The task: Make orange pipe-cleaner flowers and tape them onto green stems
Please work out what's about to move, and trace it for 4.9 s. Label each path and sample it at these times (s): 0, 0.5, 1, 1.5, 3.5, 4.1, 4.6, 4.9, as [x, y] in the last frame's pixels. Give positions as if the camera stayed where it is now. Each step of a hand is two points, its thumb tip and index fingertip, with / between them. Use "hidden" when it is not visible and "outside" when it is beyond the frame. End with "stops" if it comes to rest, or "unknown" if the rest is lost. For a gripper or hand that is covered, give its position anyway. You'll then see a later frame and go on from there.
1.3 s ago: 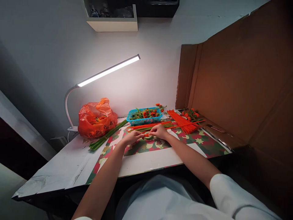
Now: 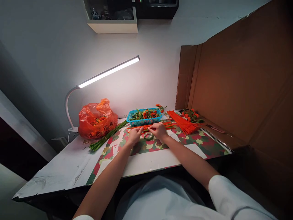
orange pipe cleaner: [145, 128] [144, 129] [145, 128] [147, 134] [144, 130] [146, 134] [146, 132] [145, 130]
thin pale winding stick: [150, 127] [149, 128] [152, 125] [151, 134] [151, 128] [150, 134] [150, 131] [149, 128]
left hand: [144, 127]/[140, 134] [144, 127]/[139, 134] [143, 127]/[138, 133] [147, 134]/[138, 137] [142, 128]/[137, 135] [146, 133]/[137, 138] [147, 131]/[139, 137] [144, 128]/[138, 136]
right hand: [148, 129]/[148, 131] [147, 130]/[146, 131] [147, 130]/[147, 131] [149, 136]/[151, 136] [146, 132]/[147, 133] [148, 134]/[150, 135] [148, 131]/[151, 133] [148, 131]/[149, 133]

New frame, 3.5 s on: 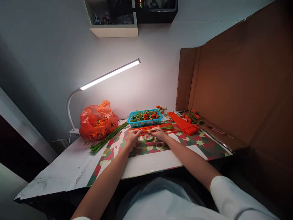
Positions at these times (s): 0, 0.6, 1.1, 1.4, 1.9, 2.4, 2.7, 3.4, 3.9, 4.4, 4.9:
left hand: [143, 129]/[138, 136] [147, 134]/[138, 139] [147, 132]/[139, 138] [144, 129]/[138, 137] [141, 126]/[136, 134] [146, 133]/[139, 139] [146, 130]/[139, 138] [140, 126]/[135, 134] [146, 133]/[137, 138] [141, 128]/[135, 136] [144, 129]/[136, 135]

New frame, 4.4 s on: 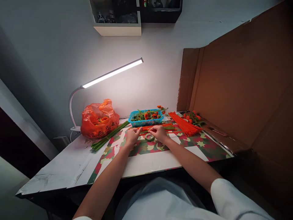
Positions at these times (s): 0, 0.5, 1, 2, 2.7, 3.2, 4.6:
left hand: [142, 127]/[136, 135] [145, 129]/[137, 135] [147, 132]/[139, 137] [143, 127]/[138, 135] stops

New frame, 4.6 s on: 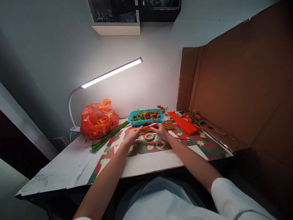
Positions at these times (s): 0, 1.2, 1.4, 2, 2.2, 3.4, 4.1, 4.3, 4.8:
thin pale winding stick: [152, 125] [153, 125] [153, 125] [153, 126] [152, 127] [151, 127] [147, 123] [147, 123] [149, 133]
right hand: [149, 128]/[149, 128] [151, 128]/[151, 129] [151, 128]/[151, 129] [150, 128]/[150, 129] [150, 131]/[150, 131] [150, 129]/[150, 132] [148, 127]/[145, 125] [147, 126]/[145, 127] [147, 134]/[151, 134]

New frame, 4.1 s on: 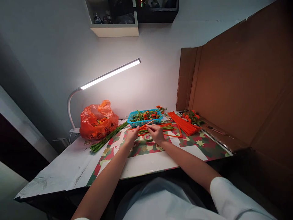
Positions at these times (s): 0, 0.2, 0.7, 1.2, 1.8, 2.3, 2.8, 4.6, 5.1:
orange pipe cleaner: [142, 127] [141, 128] [143, 133] [144, 133] [141, 129] [142, 129] [144, 135] [141, 128] [142, 131]
thin pale winding stick: [147, 124] [146, 124] [149, 133] [149, 133] [146, 129] [148, 128] [150, 138] [146, 126] [149, 131]
left hand: [140, 126]/[135, 133] [139, 125]/[134, 132] [139, 130]/[133, 135] [139, 130]/[134, 136] [134, 129]/[134, 135] [137, 128]/[133, 134] [138, 132]/[133, 136] [135, 128]/[135, 133] [135, 128]/[130, 134]
right hand: [147, 128]/[144, 125] [146, 127]/[145, 127] [147, 135]/[150, 135] [149, 133]/[151, 134] [147, 132]/[145, 133] [146, 131]/[148, 134] [150, 138]/[150, 138] [146, 128]/[146, 130] [148, 134]/[149, 133]

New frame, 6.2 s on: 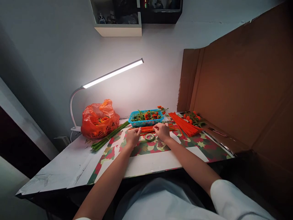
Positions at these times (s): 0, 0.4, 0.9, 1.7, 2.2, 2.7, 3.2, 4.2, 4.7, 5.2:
orange pipe cleaner: [146, 128] [149, 129] [148, 129] [147, 128] [147, 129] [146, 128] [149, 135] [145, 127] [148, 138] [147, 129]
thin pale winding stick: [152, 127] [154, 126] [153, 125] [152, 125] [152, 127] [152, 125] [153, 135] [149, 124] [153, 137] [151, 127]
left hand: [142, 128]/[137, 136] [147, 130]/[141, 137] [147, 130]/[144, 135] [146, 128]/[143, 135] [147, 129]/[143, 135] [146, 129]/[144, 133] [148, 135]/[144, 139] [144, 127]/[143, 131] [148, 138]/[144, 140] [146, 129]/[145, 133]
right hand: [154, 127]/[153, 129] [155, 125]/[155, 127] [154, 124]/[154, 126] [153, 125]/[152, 126] [151, 125]/[152, 128] [148, 128]/[148, 129] [152, 137]/[151, 137] [149, 128]/[149, 131] [150, 136]/[152, 136] [152, 128]/[151, 130]

